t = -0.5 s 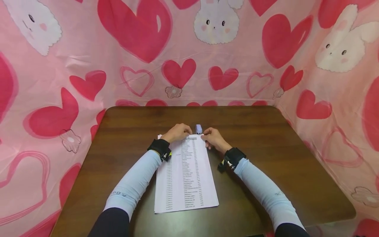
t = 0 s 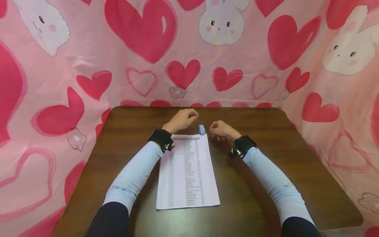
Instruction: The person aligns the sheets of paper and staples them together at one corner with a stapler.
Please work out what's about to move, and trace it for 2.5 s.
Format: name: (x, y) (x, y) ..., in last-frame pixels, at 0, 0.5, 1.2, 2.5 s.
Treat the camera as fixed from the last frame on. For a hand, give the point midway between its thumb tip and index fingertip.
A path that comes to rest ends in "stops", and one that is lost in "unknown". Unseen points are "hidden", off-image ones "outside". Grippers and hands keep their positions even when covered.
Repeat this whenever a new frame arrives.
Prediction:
left hand: (195, 119) (200, 127) (201, 130) unknown
right hand: (207, 131) (198, 127) (200, 130) unknown

